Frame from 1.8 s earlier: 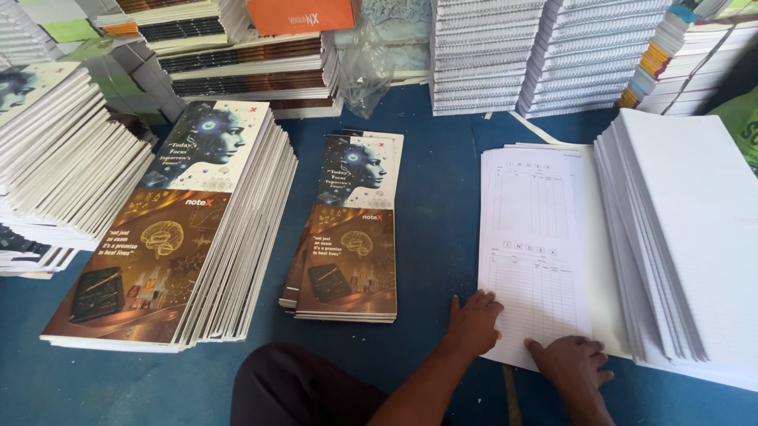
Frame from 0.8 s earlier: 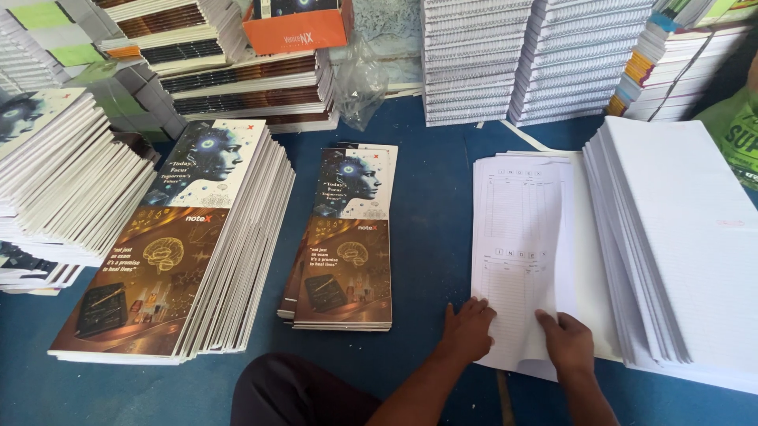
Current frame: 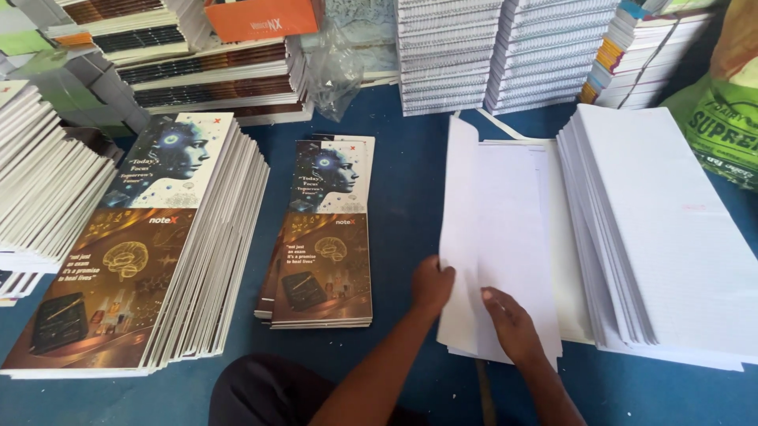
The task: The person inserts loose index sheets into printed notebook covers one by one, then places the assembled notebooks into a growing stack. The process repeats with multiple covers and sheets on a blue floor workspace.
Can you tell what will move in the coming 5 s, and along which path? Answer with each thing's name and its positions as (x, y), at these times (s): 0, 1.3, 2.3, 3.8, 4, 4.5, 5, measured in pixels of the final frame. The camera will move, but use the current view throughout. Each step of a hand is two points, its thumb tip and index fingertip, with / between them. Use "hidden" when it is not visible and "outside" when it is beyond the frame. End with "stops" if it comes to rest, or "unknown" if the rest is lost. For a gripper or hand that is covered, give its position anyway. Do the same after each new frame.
folded white index sheet: (488, 251) (452, 256) (464, 253) (460, 255) (461, 257) (448, 245) (462, 223)
folded bundle of lined pages: (666, 222) (666, 222) (666, 222) (650, 224) (644, 216) (541, 221) (507, 244)
left hand: (451, 269)/(449, 269) (378, 289)/(377, 278) (402, 309)/(400, 294) (382, 303)/(365, 280) (387, 291)/(378, 275) (409, 273)/(411, 245) (466, 280)/(472, 252)
right hand: (488, 298)/(487, 294) (489, 326)/(512, 302) (642, 312)/(654, 277) (689, 251)/(687, 268) (683, 243)/(682, 238) (566, 253)/(573, 237) (511, 272)/(515, 262)

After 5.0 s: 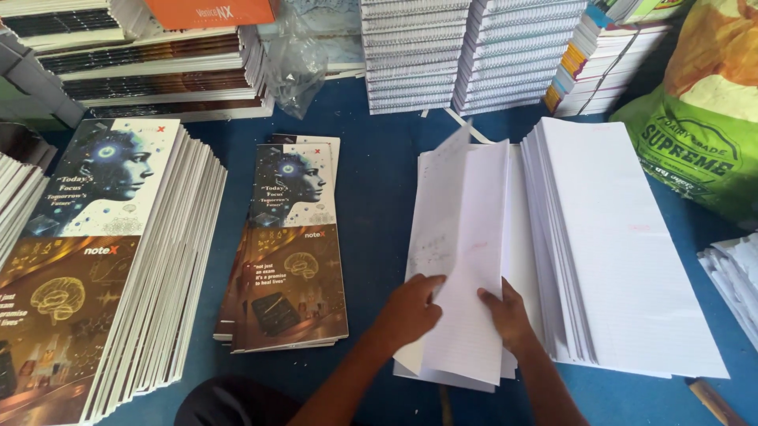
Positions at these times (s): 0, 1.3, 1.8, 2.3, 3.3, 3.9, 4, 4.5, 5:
folded white index sheet: (434, 248) (412, 257) (424, 256) (446, 256) (442, 244) stops
folded bundle of lined pages: (476, 263) (464, 261) (462, 320) hidden hidden hidden hidden hidden hidden
left hand: (437, 308)/(443, 277) (436, 312)/(405, 275) (439, 307)/(435, 298) (497, 322)/(482, 317) (398, 216)/(395, 198) (398, 205)/(396, 186) (397, 205)/(399, 188) (391, 196)/(402, 202) (399, 198)/(405, 203)
right hand: (480, 291)/(483, 278) (463, 293)/(470, 280) (461, 296)/(465, 281) (475, 296)/(475, 271) (470, 277)/(473, 259) (468, 283)/(467, 271) (467, 283)/(467, 273) (468, 286)/(466, 276) (467, 291)/(463, 282)

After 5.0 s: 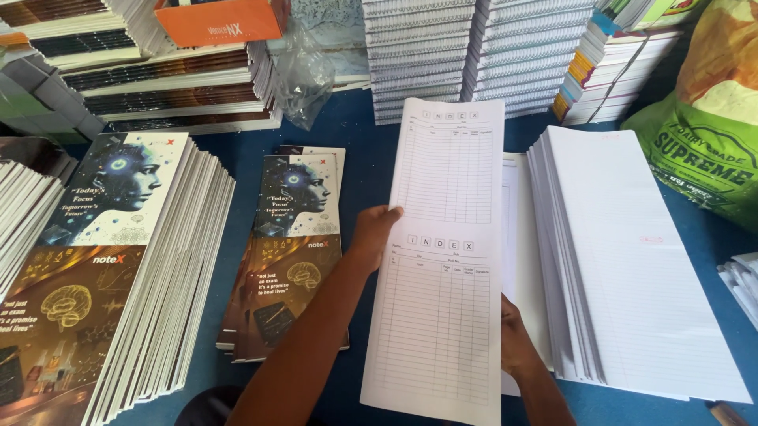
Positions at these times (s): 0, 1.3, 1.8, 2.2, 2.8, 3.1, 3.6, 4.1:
folded white index sheet: (443, 250) (493, 232) (454, 241) (453, 259) (443, 292) (442, 294) (443, 287) (452, 289)
left hand: (400, 209)/(406, 214) (438, 222)/(447, 220) (422, 214)/(427, 213) (421, 234)/(423, 238) (413, 312)/(415, 305) (411, 314)/(412, 307) (404, 306)/(401, 302) (353, 309)/(322, 289)
right hand: (469, 303)/(466, 294) (536, 294)/(499, 277) (474, 292)/(479, 280) (469, 297)/(477, 288) (462, 310)/(469, 302) (458, 317)/(464, 314) (464, 312)/(471, 301) (470, 312)/(476, 301)

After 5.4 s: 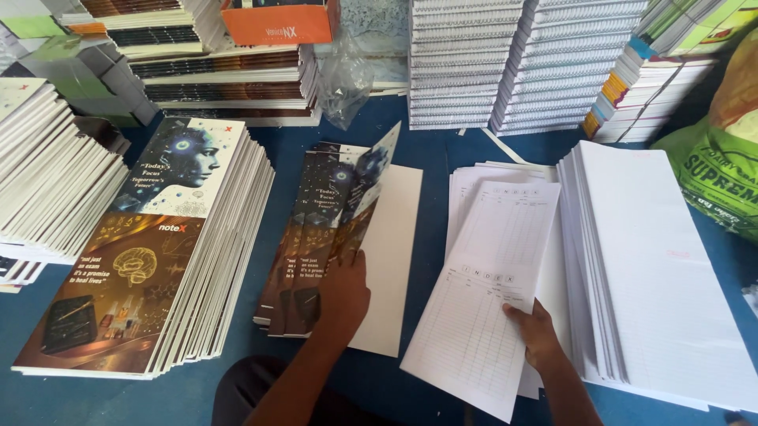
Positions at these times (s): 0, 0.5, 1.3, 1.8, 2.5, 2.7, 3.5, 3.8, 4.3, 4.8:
folded white index sheet: (488, 288) (462, 255) (499, 250) hidden hidden hidden hidden hidden hidden hidden
printed noteX notebook cover: (361, 237) (397, 231) (434, 231) (453, 222) (472, 210) (475, 211) (484, 217) (479, 220) (468, 224) (465, 223)
left hand: (357, 283)/(357, 252) (398, 306)/(403, 263) (386, 196)/(375, 179) (401, 189)/(408, 177) (406, 180)/(413, 166) (409, 182)/(416, 169) (418, 190)/(430, 184) (419, 193)/(430, 192) (420, 210)/(426, 201) (419, 203)/(426, 191)
right hand: (505, 306)/(511, 298) (460, 274)/(463, 262) (483, 263)/(480, 246) (491, 263)/(492, 243) (499, 274)/(499, 254) (506, 276)/(507, 259) (513, 294)/(522, 275) (505, 299)/(526, 277) (500, 293)/(498, 279) (500, 264)/(501, 245)

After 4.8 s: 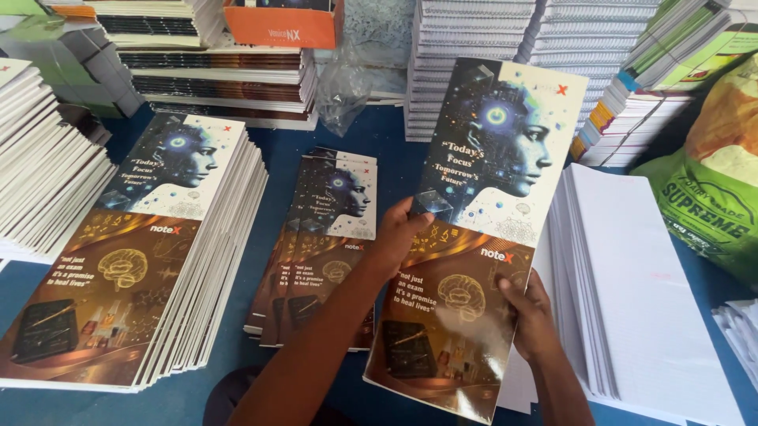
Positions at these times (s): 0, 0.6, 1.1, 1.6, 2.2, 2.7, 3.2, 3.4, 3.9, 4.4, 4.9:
printed noteX notebook cover: (473, 237) (342, 206) (170, 203) (152, 220) (161, 223) (156, 222) (157, 222) (154, 222) (150, 219) (132, 218) (132, 218)
left hand: (431, 215)/(436, 203) (304, 163)/(311, 154) (117, 163)/(126, 159) (105, 196)/(106, 193) (120, 192)/(105, 192) (114, 201)/(88, 195) (114, 197)/(88, 188) (123, 205)/(106, 173) (127, 207)/(112, 174) (168, 192)/(147, 164) (342, 274)/(342, 248)
right hand: (506, 278)/(504, 260) (378, 245)/(376, 227) (205, 236)/(212, 215) (172, 247)/(184, 229) (167, 248)/(188, 232) (174, 249)/(198, 207) (163, 244)/(181, 205) (163, 244)/(181, 203) (175, 243)/(191, 203) (344, 258)/(359, 229) (466, 334)/(487, 305)

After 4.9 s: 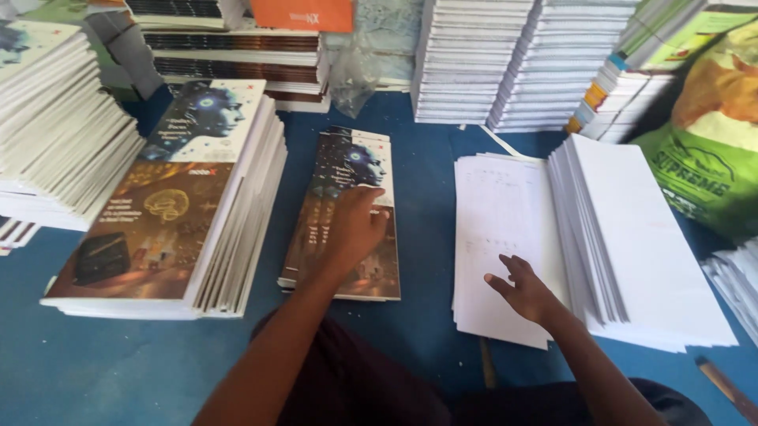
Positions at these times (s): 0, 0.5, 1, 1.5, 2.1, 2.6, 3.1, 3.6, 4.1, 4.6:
folded white index sheet: (499, 244) (499, 244) (499, 244) (504, 253) (500, 249) (475, 248) (458, 264) stops
left hand: (381, 212)/(382, 190) (465, 283)/(461, 257) (457, 318)/(477, 297) (457, 323)/(475, 301) (454, 325)/(473, 305) (454, 250)/(434, 253) (416, 251)/(412, 239) (406, 261)/(400, 239) (388, 261)/(375, 244) (384, 261)/(374, 242)
right hand: (488, 276)/(504, 256) (493, 311)/(534, 303) (500, 320)/(553, 314) (496, 322)/(545, 312) (493, 311)/(525, 286) (464, 312)/(468, 270) (476, 322)/(493, 290) (476, 321)/(490, 290) (482, 317)/(493, 286) (555, 276)/(571, 260)

